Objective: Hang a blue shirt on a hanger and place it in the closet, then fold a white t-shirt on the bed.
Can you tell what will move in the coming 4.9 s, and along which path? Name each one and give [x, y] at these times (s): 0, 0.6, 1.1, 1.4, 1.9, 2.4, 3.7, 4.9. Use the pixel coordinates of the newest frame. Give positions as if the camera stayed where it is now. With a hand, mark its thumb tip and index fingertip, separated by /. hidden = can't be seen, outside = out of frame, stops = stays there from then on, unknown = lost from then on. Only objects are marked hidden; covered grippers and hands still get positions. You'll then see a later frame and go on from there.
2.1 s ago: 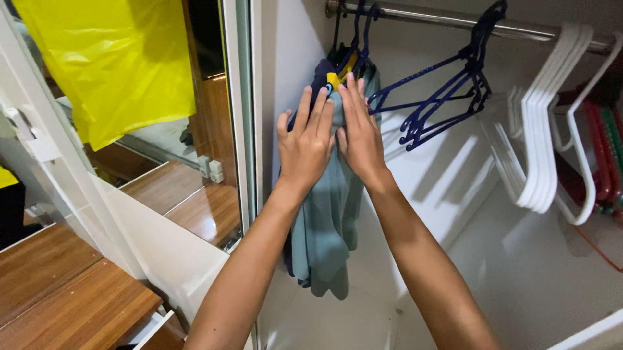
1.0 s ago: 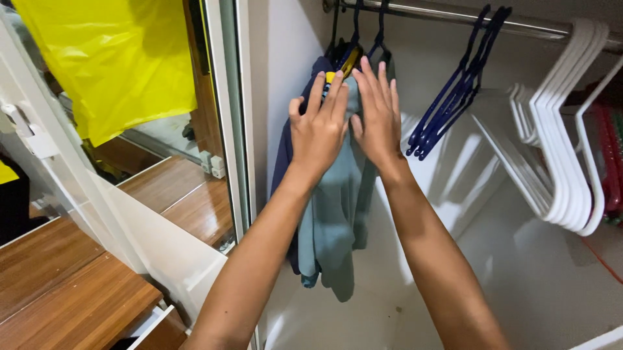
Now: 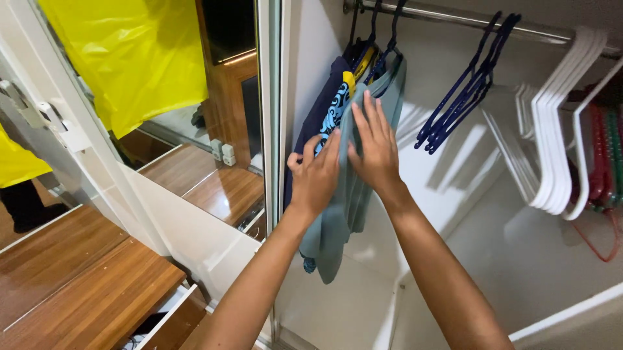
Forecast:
gray-blue shirt on a hanger: [346, 175] [342, 177] [348, 154] [352, 147] stops
navy blue plastic hanger: [451, 100] [451, 100] [451, 100] [451, 100] [451, 100] [434, 87] [331, 113] [208, 226]
left hand: [336, 157]/[337, 131] [322, 178]/[327, 163] [341, 181]/[337, 169] [366, 161]/[368, 125] [404, 136]/[410, 100] [402, 132]/[409, 102] [311, 161]/[306, 134] [159, 289]/[127, 256]
right hand: [351, 145]/[354, 104] [337, 165]/[332, 156] [355, 175]/[353, 161] [385, 152]/[399, 124] [414, 139]/[422, 108] [409, 136]/[415, 103] [331, 149]/[324, 111] [203, 260]/[170, 223]

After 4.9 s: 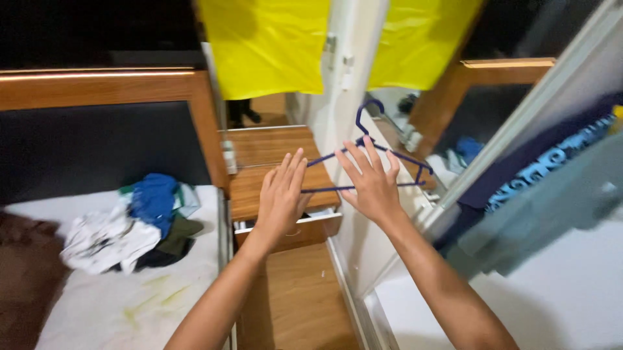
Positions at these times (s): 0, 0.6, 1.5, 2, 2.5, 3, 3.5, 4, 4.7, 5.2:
navy blue plastic hanger: [362, 167] [213, 246] outside outside outside outside outside outside [58, 348] [59, 344]
left hand: [308, 194]/[303, 159] [193, 279]/[164, 236] outside outside outside outside outside outside outside outside
right hand: [343, 193]/[337, 152] [225, 262]/[206, 214] [39, 344]/outside [83, 339]/[39, 292] outside/[46, 328] outside outside/[51, 340] [104, 347]/[68, 329] [111, 344]/[86, 325] [104, 345]/[89, 323]

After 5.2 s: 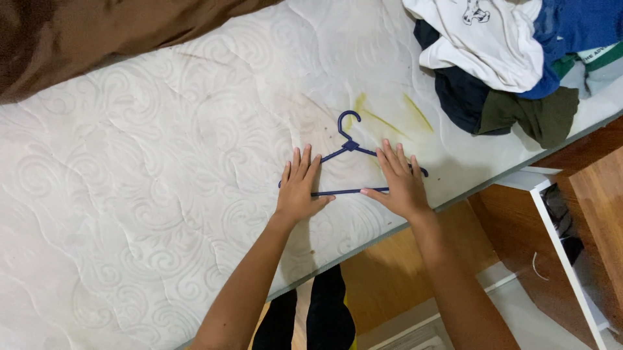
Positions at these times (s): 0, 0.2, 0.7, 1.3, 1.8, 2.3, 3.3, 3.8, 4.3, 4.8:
navy blue plastic hanger: [351, 170] [356, 171] [362, 186] stops
white printed t-shirt: [479, 34] [479, 34] [479, 34] [479, 34] [454, 12] [434, 23] outside hidden hidden hidden
left hand: [332, 201]/[318, 155] [340, 187]/[325, 153] [409, 133]/[407, 99] [431, 106]/[448, 65] [357, 93]/[381, 46] [303, 117]/[315, 75] [7, 318]/outside unknown
right hand: [362, 192]/[379, 149] [373, 178]/[385, 149] [442, 125]/[458, 101] [447, 109]/[450, 93] [413, 122]/[422, 94] [406, 116]/[396, 98] [276, 335]/outside unknown

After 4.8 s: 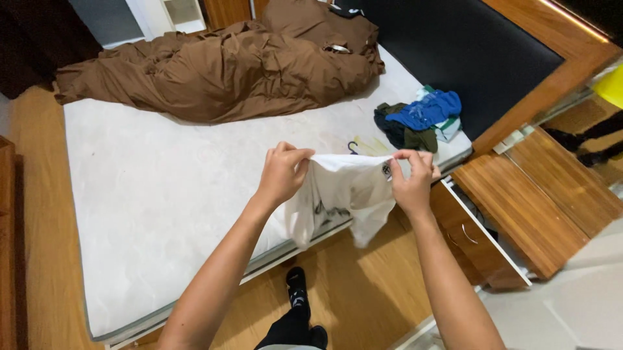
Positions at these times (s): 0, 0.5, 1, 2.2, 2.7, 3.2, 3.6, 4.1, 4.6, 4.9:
white printed t-shirt: [343, 194] [369, 245] [349, 245] [348, 248] [346, 248] [350, 238] [340, 252] [332, 245] [326, 248] [321, 248]
left hand: [308, 162]/[314, 154] [369, 202]/[372, 196] [363, 204]/[368, 196] [312, 214]/[305, 211] [308, 222]/[308, 209] [314, 211]/[311, 210] [344, 227]/[357, 219] [316, 212]/[321, 203] [323, 215]/[325, 212] [322, 218]/[327, 211]
right hand: [390, 162]/[393, 160] [395, 190]/[400, 189] [382, 242]/[394, 217] [399, 231]/[399, 223] [407, 216]/[412, 216] [405, 213]/[413, 217] [359, 223]/[363, 219] [364, 239]/[369, 239] [354, 231]/[365, 220] [341, 218]/[341, 213]

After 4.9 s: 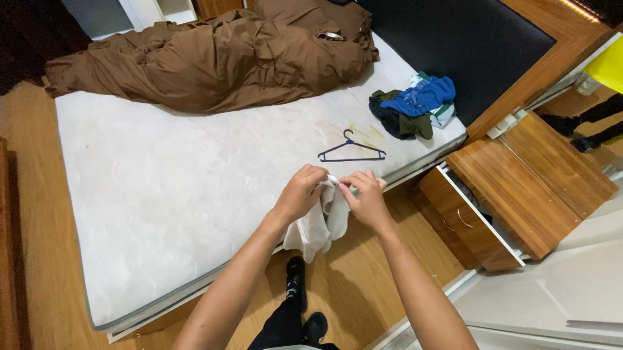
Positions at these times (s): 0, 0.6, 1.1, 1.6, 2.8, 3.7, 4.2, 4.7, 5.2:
white printed t-shirt: [319, 218] [319, 206] [323, 214] [322, 222] [299, 202] [258, 218] [261, 214] [259, 203] [259, 206]
left hand: [320, 187]/[326, 179] [283, 171]/[281, 164] [312, 186]/[314, 180] [323, 184]/[324, 176] [241, 162]/[243, 158] [270, 182]/[271, 178] [260, 190]/[256, 184] [236, 188]/[234, 184] [218, 188]/[215, 189]
right hand: [339, 188]/[339, 184] [373, 182]/[374, 179] [355, 182]/[356, 181] [337, 200]/[340, 187] [355, 182]/[357, 182] [277, 185]/[277, 179] [295, 173]/[298, 170] [290, 172]/[294, 166] [299, 169]/[303, 165]

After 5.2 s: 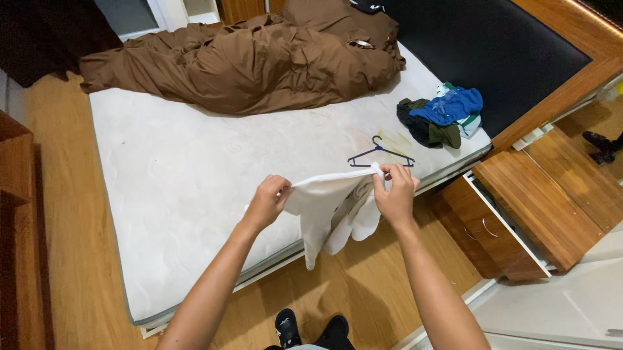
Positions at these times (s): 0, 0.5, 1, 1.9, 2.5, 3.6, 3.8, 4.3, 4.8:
white printed t-shirt: [333, 209] [338, 210] [335, 201] [331, 219] [324, 216] [316, 228] [327, 216] [332, 211] [332, 212]
left hand: [293, 189]/[289, 190] [316, 198]/[312, 182] [308, 172]/[313, 164] [340, 189]/[346, 180] [328, 189]/[331, 183] [329, 196]/[333, 189] [310, 183]/[314, 180] [285, 174]/[285, 171] [308, 180]/[303, 182]
right hand: [374, 176]/[378, 172] [367, 177]/[370, 173] [374, 175]/[377, 172] [348, 181]/[353, 181] [353, 191]/[360, 190] [338, 200]/[341, 195] [361, 188]/[363, 187] [400, 182]/[401, 179] [382, 189]/[387, 190]

